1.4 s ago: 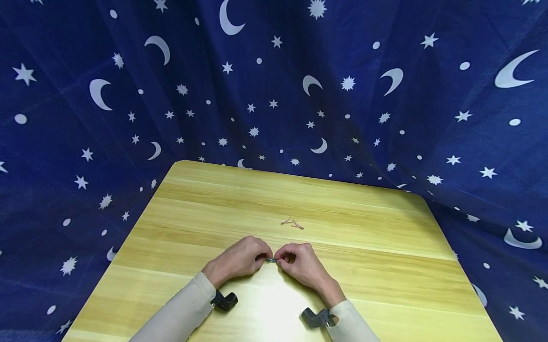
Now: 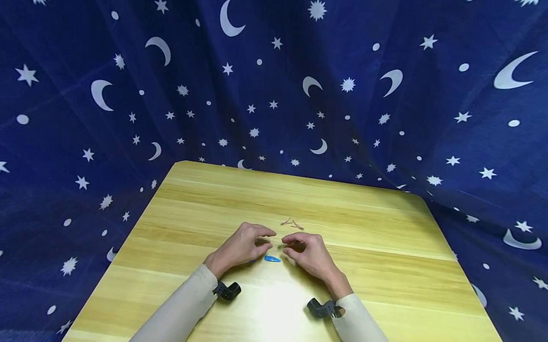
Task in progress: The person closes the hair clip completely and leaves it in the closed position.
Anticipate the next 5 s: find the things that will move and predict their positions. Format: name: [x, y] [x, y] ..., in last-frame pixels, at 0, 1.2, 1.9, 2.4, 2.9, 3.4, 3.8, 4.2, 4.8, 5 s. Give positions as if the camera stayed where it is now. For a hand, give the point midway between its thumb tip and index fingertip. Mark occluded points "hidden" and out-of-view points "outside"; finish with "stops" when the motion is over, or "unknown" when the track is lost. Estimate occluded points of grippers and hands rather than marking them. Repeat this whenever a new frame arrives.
left hand: [280, 244] [287, 219] stops
right hand: [289, 249] [297, 219] [295, 220] stops

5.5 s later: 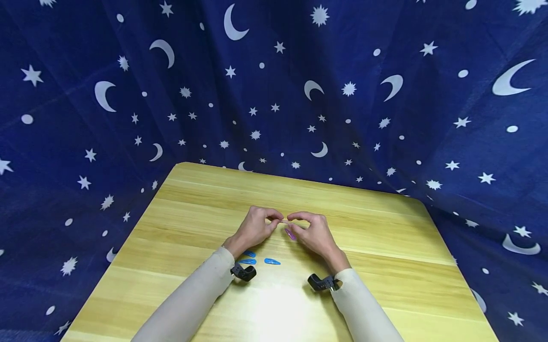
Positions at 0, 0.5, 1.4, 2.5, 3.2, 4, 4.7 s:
left hand: [288, 222] [288, 223] [287, 229] [287, 233] stops

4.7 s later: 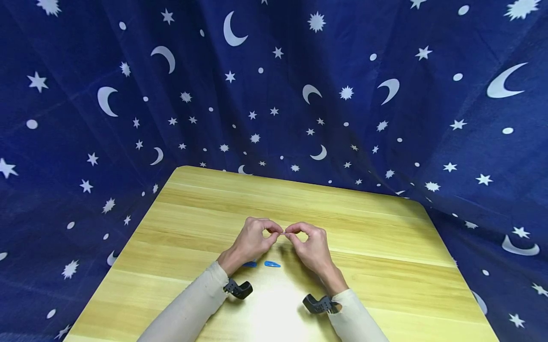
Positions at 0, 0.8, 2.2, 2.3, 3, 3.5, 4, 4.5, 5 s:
pink snap hair clip: [283, 233] [284, 232] [283, 233] [283, 234] [281, 239] [279, 246] [278, 251] stops
left hand: [286, 235] [286, 235] [286, 235] [286, 235] [284, 241] [283, 248] [282, 253] stops
right hand: [291, 235] [292, 234] [292, 235] [292, 236] [289, 241] [288, 248] [285, 254] stops

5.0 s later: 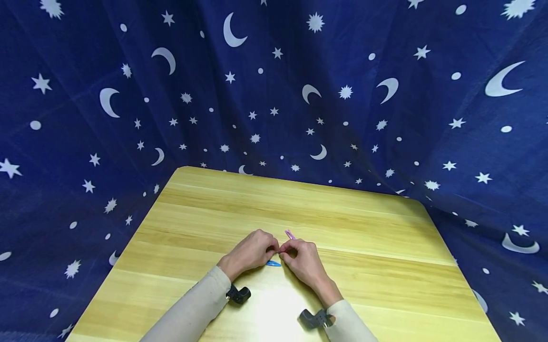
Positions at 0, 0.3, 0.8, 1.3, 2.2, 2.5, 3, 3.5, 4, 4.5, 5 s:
left hand: [283, 256] [282, 251] [283, 236] [289, 230] [294, 233] [294, 234] [295, 236] stops
right hand: [286, 256] [287, 253] [297, 241] [302, 237] [298, 238] stops

